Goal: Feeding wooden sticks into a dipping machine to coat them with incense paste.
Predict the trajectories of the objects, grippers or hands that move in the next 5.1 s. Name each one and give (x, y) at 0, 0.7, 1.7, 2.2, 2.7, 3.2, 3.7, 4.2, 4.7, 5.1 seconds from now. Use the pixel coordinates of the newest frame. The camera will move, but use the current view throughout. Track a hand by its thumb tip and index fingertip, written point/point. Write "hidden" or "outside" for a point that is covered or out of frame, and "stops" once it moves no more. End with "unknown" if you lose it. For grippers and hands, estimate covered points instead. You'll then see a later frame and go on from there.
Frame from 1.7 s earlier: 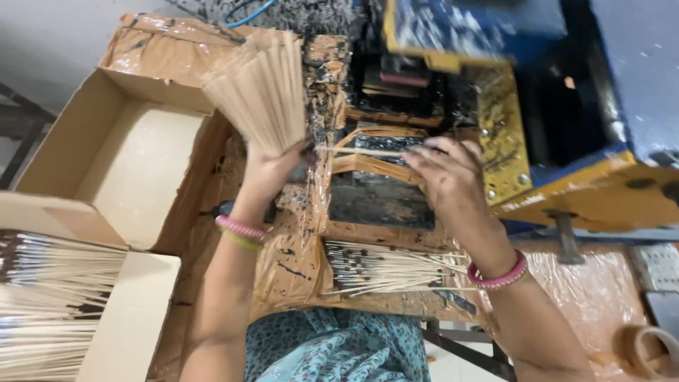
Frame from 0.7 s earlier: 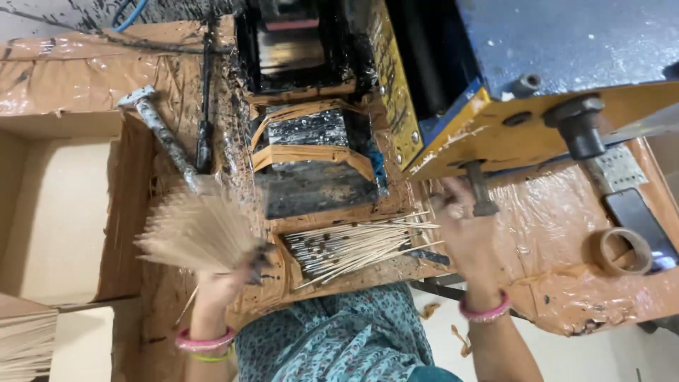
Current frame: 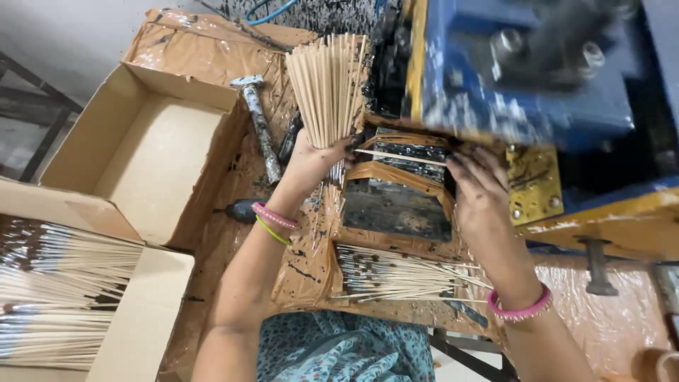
bundle of wooden sticks: (327, 93) (291, 234) (236, 261) (247, 256) (285, 90) (326, 98) (219, 199) (312, 147) (329, 97) (283, 126)
thin wooden stick: hidden hidden (277, 241) (318, 256) (389, 151) (372, 154) hidden hidden hidden hidden
thin wooden stick: hidden hidden hidden hidden hidden hidden hidden (397, 209) (404, 159) hidden
left hand: (343, 143)/(349, 131) (310, 253)/(312, 240) (257, 274)/(254, 271) (264, 279)/(265, 267) (324, 146)/(324, 135) (351, 145)/(354, 138) (274, 224)/(274, 212) (332, 199)/(339, 185) (352, 144)/(356, 142) (326, 165)/(324, 156)
right hand: (463, 179)/(448, 157) (537, 254)/(534, 249) (294, 247)/(278, 237) (313, 278)/(299, 267) (451, 160)/(434, 157) (463, 189)/(452, 172) (523, 242)/(527, 228) (448, 222)/(441, 209) (463, 192)/(452, 168) (463, 198)/(449, 186)

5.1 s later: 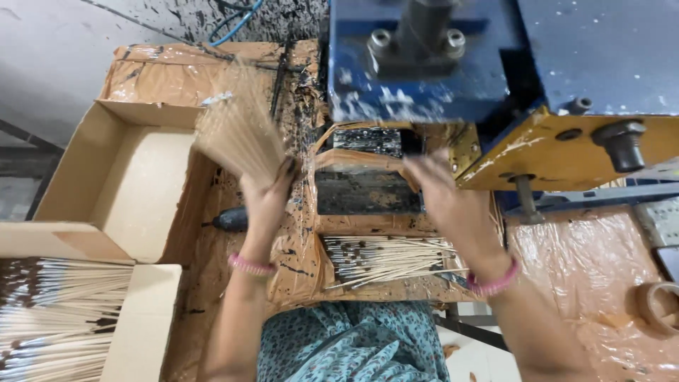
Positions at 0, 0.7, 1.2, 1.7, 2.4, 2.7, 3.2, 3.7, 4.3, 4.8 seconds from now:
bundle of wooden sticks: (242, 133) (328, 215) (276, 96) (228, 179) (252, 106) (274, 101) (219, 163) (284, 179) (275, 97) (217, 174)
thin wooden stick: hidden (388, 226) (338, 143) hidden hidden hidden hidden hidden hidden hidden
thin wooden stick: hidden hidden hidden hidden hidden hidden hidden (380, 218) (338, 147) hidden
left hand: (290, 165)/(288, 156) (324, 256)/(322, 240) (311, 142)/(316, 132) (270, 212)/(262, 198) (295, 158)/(299, 145) (312, 142)/(315, 131) (265, 194)/(261, 181) (305, 228)/(309, 204) (308, 139)/(311, 132) (266, 198)/(264, 192)
right hand: (423, 175)/(408, 166) (420, 228)/(413, 210) (424, 169)/(413, 158) (489, 213)/(486, 202) (409, 170)/(395, 154) (423, 170)/(411, 158) (469, 199)/(463, 188) (426, 220)/(419, 205) (421, 177)/(414, 165) (485, 208)/(480, 193)

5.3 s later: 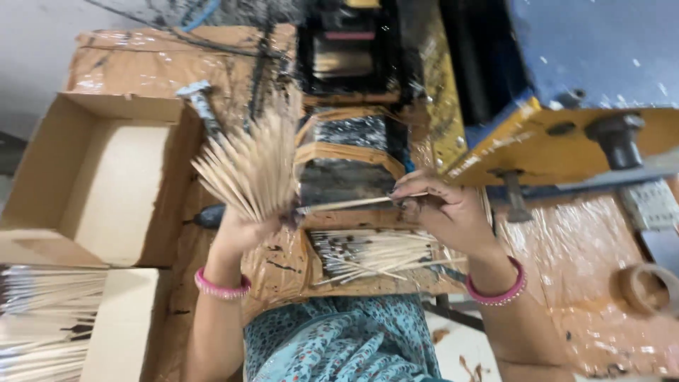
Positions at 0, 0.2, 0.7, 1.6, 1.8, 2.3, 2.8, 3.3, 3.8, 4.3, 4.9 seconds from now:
bundle of wooden sticks: (253, 170) (219, 91) (263, 86) (239, 134) (256, 87) (253, 99) (243, 249) (251, 82) (255, 83) (251, 204) (250, 78)
thin wooden stick: (359, 202) (334, 139) (362, 132) hidden hidden hidden hidden hidden hidden hidden hidden
thin wooden stick: hidden hidden hidden (347, 183) (350, 135) (355, 134) hidden hidden hidden hidden hidden
thin wooden stick: hidden hidden hidden hidden hidden hidden (326, 211) (347, 132) (354, 130) hidden hidden
thin wooden stick: hidden hidden hidden hidden hidden hidden hidden hidden hidden (318, 192) (342, 126)
left hand: (278, 210)/(285, 189) (271, 138)/(273, 125) (301, 130)/(306, 125) (276, 183)/(277, 166) (291, 133)/(294, 124) (294, 139)/(297, 134) (273, 240)/(278, 233) (288, 128)/(291, 118) (293, 133)/(296, 122) (289, 235)/(290, 216) (285, 129)/(288, 115)
right hand: (406, 201)/(397, 189) (392, 157)/(373, 141) (416, 151)/(408, 141) (409, 191)/(398, 178) (414, 152)/(391, 132) (416, 149)/(402, 137) (451, 219)/(459, 197) (408, 150)/(390, 136) (409, 143)/(403, 137) (459, 221)/(463, 198) (396, 145)/(382, 124)

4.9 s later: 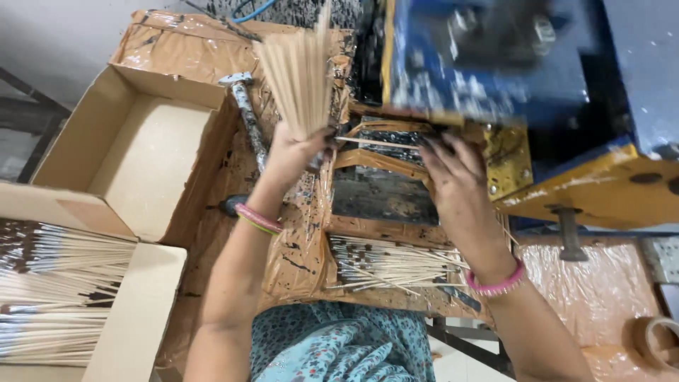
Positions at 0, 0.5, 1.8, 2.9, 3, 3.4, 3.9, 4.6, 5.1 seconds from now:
bundle of wooden sticks: (297, 85) (290, 108) (300, 97) (282, 93) (303, 91) (295, 101) (255, 199) (304, 97) (283, 151)
thin wooden stick: hidden hidden hidden hidden hidden hidden hidden (382, 147) (388, 162)
left hand: (321, 137)/(327, 124) (320, 155)/(322, 148) (332, 137)/(335, 131) (316, 141)/(318, 128) (329, 136)/(334, 123) (330, 143)/(333, 138) (297, 231)/(301, 213) (327, 140)/(336, 128) (310, 181)/(311, 172)
right hand: (434, 169)/(422, 146) (449, 169)/(442, 157) (441, 178)/(436, 167) (433, 169)/(420, 153) (443, 164)/(429, 147) (435, 170)/(433, 164) (485, 243)/(504, 226) (438, 173)/(425, 153) (459, 186)/(453, 171)

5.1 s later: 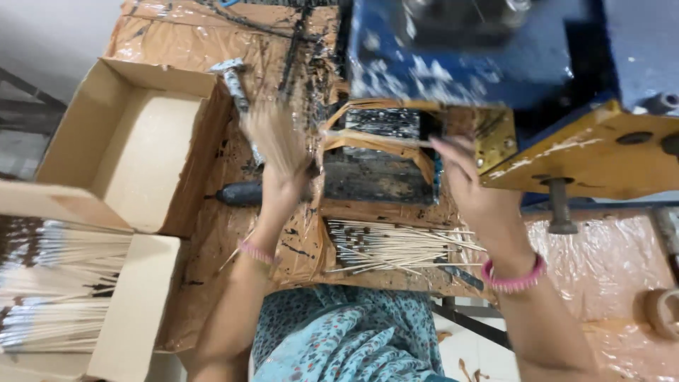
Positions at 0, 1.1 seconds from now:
bundle of wooden sticks: (276, 136) (327, 213)
left hand: (305, 164)/(307, 155) (330, 236)/(338, 211)
right hand: (456, 159)/(449, 144) (409, 197)/(404, 181)

